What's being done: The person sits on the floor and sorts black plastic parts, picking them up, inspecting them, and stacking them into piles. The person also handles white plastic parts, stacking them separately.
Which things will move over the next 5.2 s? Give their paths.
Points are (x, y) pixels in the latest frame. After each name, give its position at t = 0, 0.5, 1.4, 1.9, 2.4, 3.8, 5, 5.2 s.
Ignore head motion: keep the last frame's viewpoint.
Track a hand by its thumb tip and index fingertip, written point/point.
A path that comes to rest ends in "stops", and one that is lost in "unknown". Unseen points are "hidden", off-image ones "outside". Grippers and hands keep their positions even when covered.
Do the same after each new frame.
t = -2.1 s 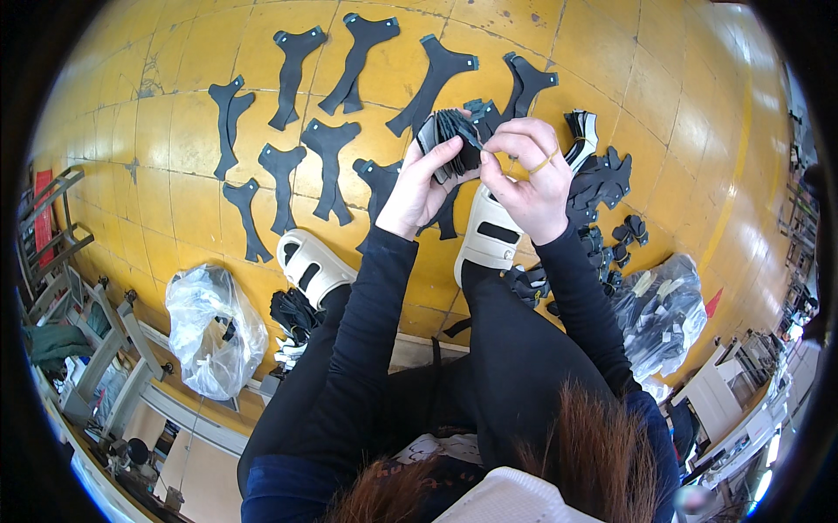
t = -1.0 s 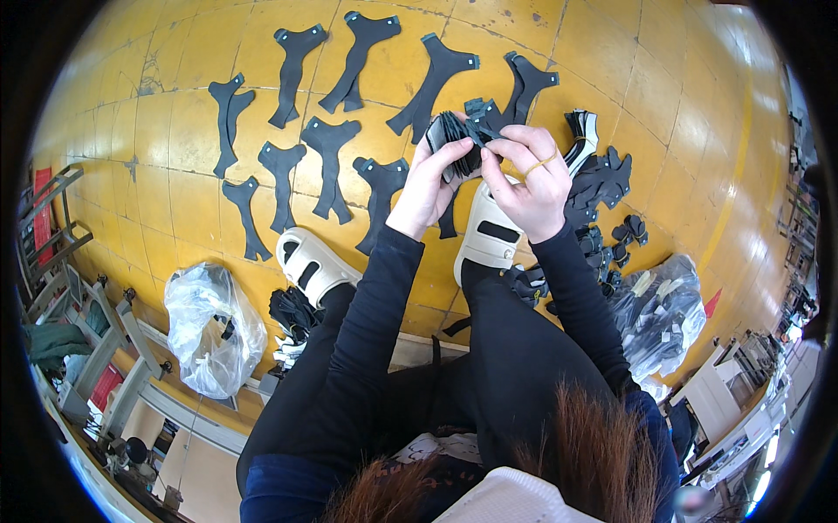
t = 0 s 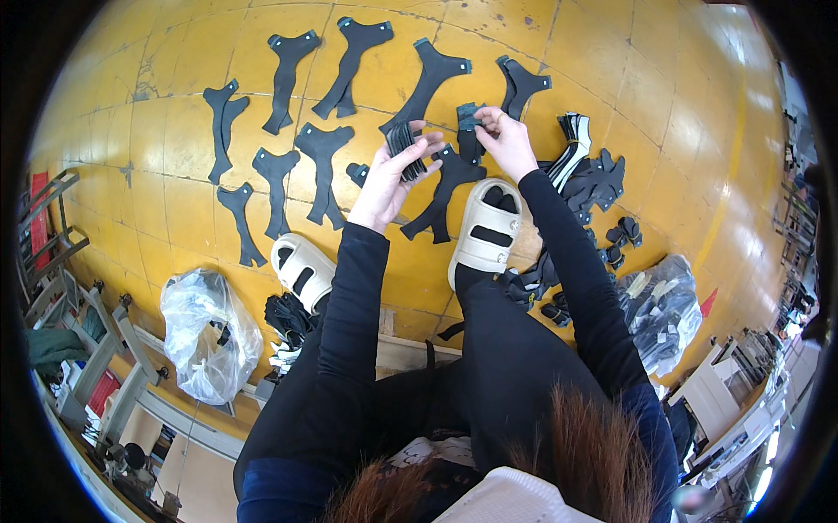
stack of small black pieces: (406, 152) (440, 141) (449, 138) (450, 138) (398, 134) (404, 158) (509, 202) (511, 230)
yellow rubber band: (499, 119) (513, 128) (537, 139) (528, 140) (521, 113) hidden hidden hidden
left hand: (425, 141)/(423, 124) (458, 158)/(451, 115) (479, 170)/(464, 105) (477, 166)/(465, 107) (418, 138)/(414, 120) (403, 154)/(406, 140) (515, 216)/(508, 189) (511, 248)/(513, 219)
right hand: (478, 128)/(478, 118) (457, 142)/(460, 113) (479, 150)/(479, 130) (466, 156)/(473, 130) (483, 120)/(494, 107) (457, 135)/(471, 114) (540, 174)/(548, 148) (526, 208)/(522, 188)

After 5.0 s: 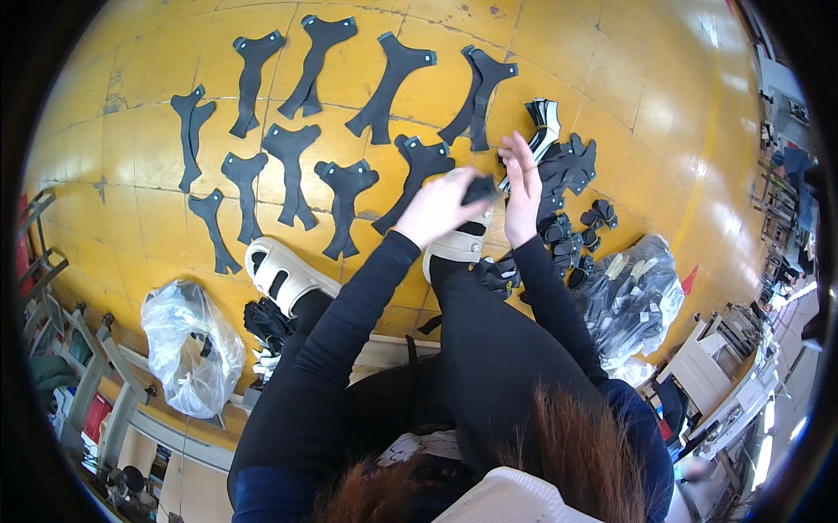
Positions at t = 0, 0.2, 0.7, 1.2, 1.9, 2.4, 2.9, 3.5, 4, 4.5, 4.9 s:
stack of small black pieces: (479, 191) (484, 218) (480, 223) (485, 198) (471, 202) (476, 197) (524, 129) (498, 120) stops
black Y-shaped piece 1: (419, 165) (419, 165) (419, 165) (419, 165) (419, 165) (419, 165) (423, 161) (417, 169) (357, 125) (410, 143) hidden
black Y-shaped piece 2: (483, 81) (483, 81) (483, 81) (483, 81) (483, 81) (483, 81) (483, 81) (474, 87) (462, 95) (409, 137) hidden
yellow rubber band: hidden hidden hidden hidden (495, 187) (472, 197) hidden hidden hidden hidden hidden
left hand: (486, 204)/(478, 178) (484, 237)/(484, 207) (471, 238)/(479, 206) (478, 187)/(488, 187) (468, 183)/(478, 182) (469, 199)/(466, 182) (412, 180)/(394, 165) (426, 178)/(422, 176) (376, 136)/(379, 139) (437, 158)/(450, 166) (411, 202)/(413, 189)
right hand: (509, 161)/(516, 135) (497, 196)/(492, 177) (491, 212)/(499, 181) (499, 202)/(500, 158) (468, 200)/(479, 135) (474, 202)/(468, 175) (516, 130)/(519, 110) (480, 88)/(482, 66) (478, 100)/(480, 88) (447, 141)/(445, 115) (430, 181)/(420, 163)

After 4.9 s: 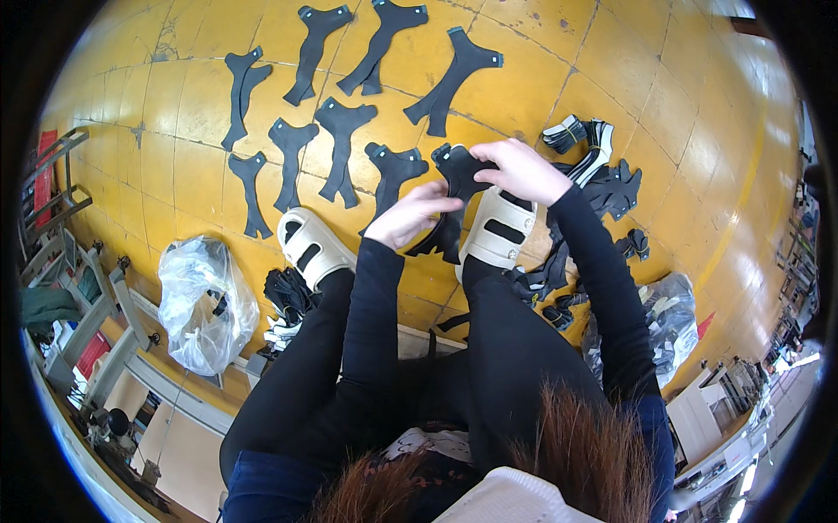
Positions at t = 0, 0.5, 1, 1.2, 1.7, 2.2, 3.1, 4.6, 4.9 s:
black Y-shaped piece 4: (342, 128) (342, 128) (342, 128) (342, 125) (446, 146) hidden hidden hidden hidden
stack of black Y-shaped pieces: (458, 177) (446, 202) (437, 185) (435, 195) (452, 152) (448, 161) (456, 155) (339, 132) (266, 235)
left hand: (458, 198)/(462, 186) (403, 158)/(394, 160) (345, 142)/(324, 144) (347, 137)/(325, 141) (442, 173)/(445, 152) (291, 147)/(276, 151) (254, 166)/(233, 176) (355, 162)/(353, 163) (289, 261)/(289, 261)
right hand: (480, 180)/(472, 161) (465, 203)/(454, 183) (458, 187)/(446, 155) (460, 198)/(454, 181) (470, 159)/(467, 144) (476, 171)/(469, 150) (493, 171)/(483, 151) (469, 63)/(480, 40) (462, 70)/(473, 40)

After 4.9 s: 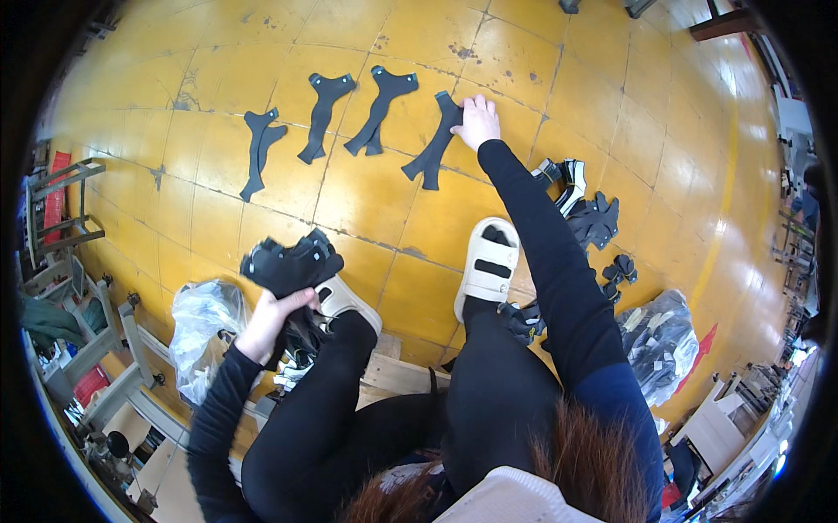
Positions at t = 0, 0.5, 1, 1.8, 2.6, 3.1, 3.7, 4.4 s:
black Y-shaped piece 7: (449, 122) (391, 177) (308, 253) hidden hidden hidden hidden hidden
black Y-shaped piece 8: (388, 93) (388, 93) (388, 93) (352, 104) (273, 132) (272, 144) (270, 143) hidden
black Y-shaped piece 9: (327, 95) (327, 95) (327, 95) (327, 95) (270, 137) (270, 147) (267, 146) hidden
stack of black Y-shaped pieces: (291, 268) (277, 241) (296, 258) (275, 272) (254, 284) (257, 290) (243, 266) (239, 200)
left hand: (310, 292)/(310, 292) (313, 262)/(310, 251) (326, 266)/(332, 252) (289, 280)/(298, 275) (267, 289)/(275, 290) (271, 295)/(279, 295) (259, 272)/(266, 260) (277, 216)/(276, 186)
right hand: (454, 131)/(463, 103) (413, 180)/(405, 171) (300, 252)/(293, 241) (356, 100)/(354, 86) (271, 128)/(270, 113) (275, 150)/(270, 114) (274, 151)/(262, 136) (241, 201)/(156, 153)

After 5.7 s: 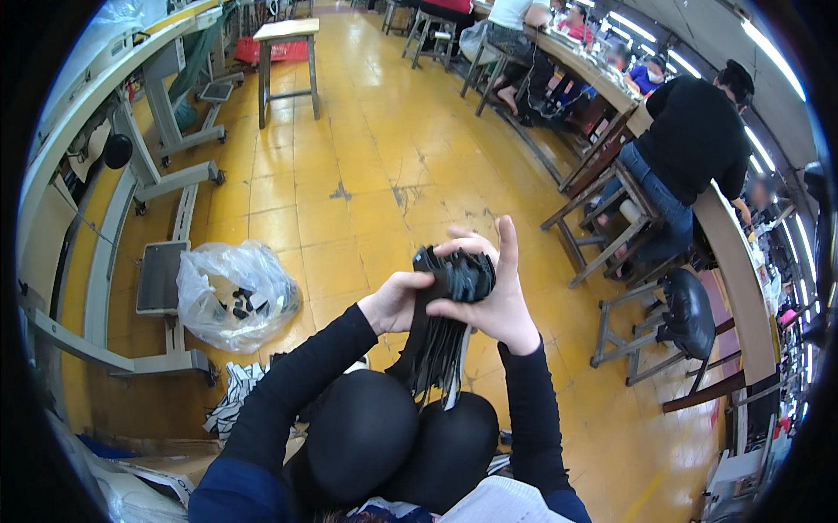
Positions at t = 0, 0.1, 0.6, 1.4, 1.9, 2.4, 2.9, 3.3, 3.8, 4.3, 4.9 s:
stack of black Y-shaped pieces: (449, 285) (447, 289) (444, 322) (429, 316) (435, 325) (418, 332) (401, 319) (398, 315) (399, 317) (369, 328) (345, 304)
left hand: (429, 273)/(466, 266) (416, 255)/(462, 265) (434, 284)/(453, 293) (427, 311)/(424, 304) (439, 335)/(429, 317) (427, 346)/(417, 341) (408, 322)/(412, 325) (403, 321)/(408, 322) (405, 330)/(406, 325) (370, 318)/(373, 326) (337, 288)/(349, 275)
right hand: (431, 315)/(494, 215) (427, 312)/(481, 223) (425, 333)/(457, 270) (439, 317)/(460, 308) (447, 316)/(452, 316) (435, 320)/(445, 317) (415, 329)/(431, 315) (416, 333)/(418, 326) (411, 335)/(416, 330) (457, 445)/(460, 443) outside

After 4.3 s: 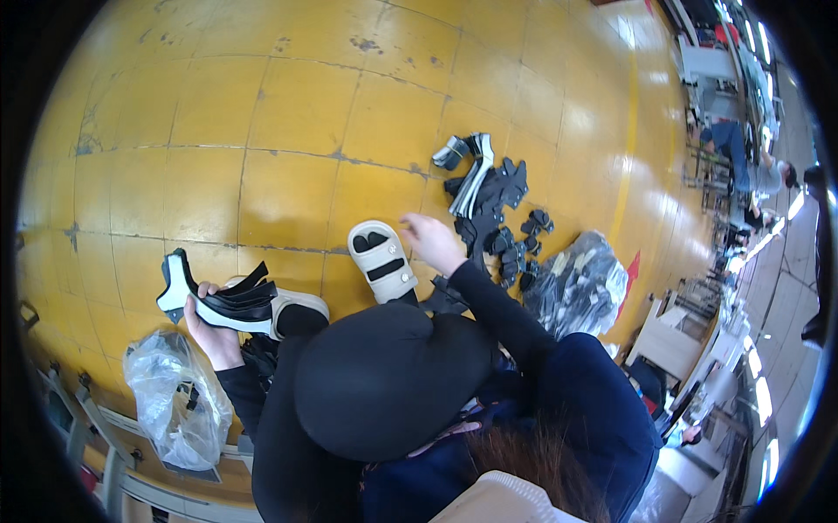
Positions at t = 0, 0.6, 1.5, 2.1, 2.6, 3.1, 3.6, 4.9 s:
stack of black Y-shaped pieces: (203, 301) (170, 373) (286, 222) (257, 215) (261, 229) (274, 232) (233, 246) (248, 245)
left hand: (190, 297)/(202, 291) (154, 399)/(136, 364) (301, 264)/(290, 218) (275, 247)/(270, 213) (273, 266)/(270, 211) (290, 258)/(286, 229) (231, 224)/(245, 205) (231, 257)/(254, 235)
right hand: (404, 231)/(404, 223) (463, 300)/(468, 297) (325, 211)/(305, 191) (344, 194)/(341, 202) (331, 167)/(314, 130) (307, 254)/(283, 168) (311, 328)/(252, 318) (462, 168)/(483, 169)

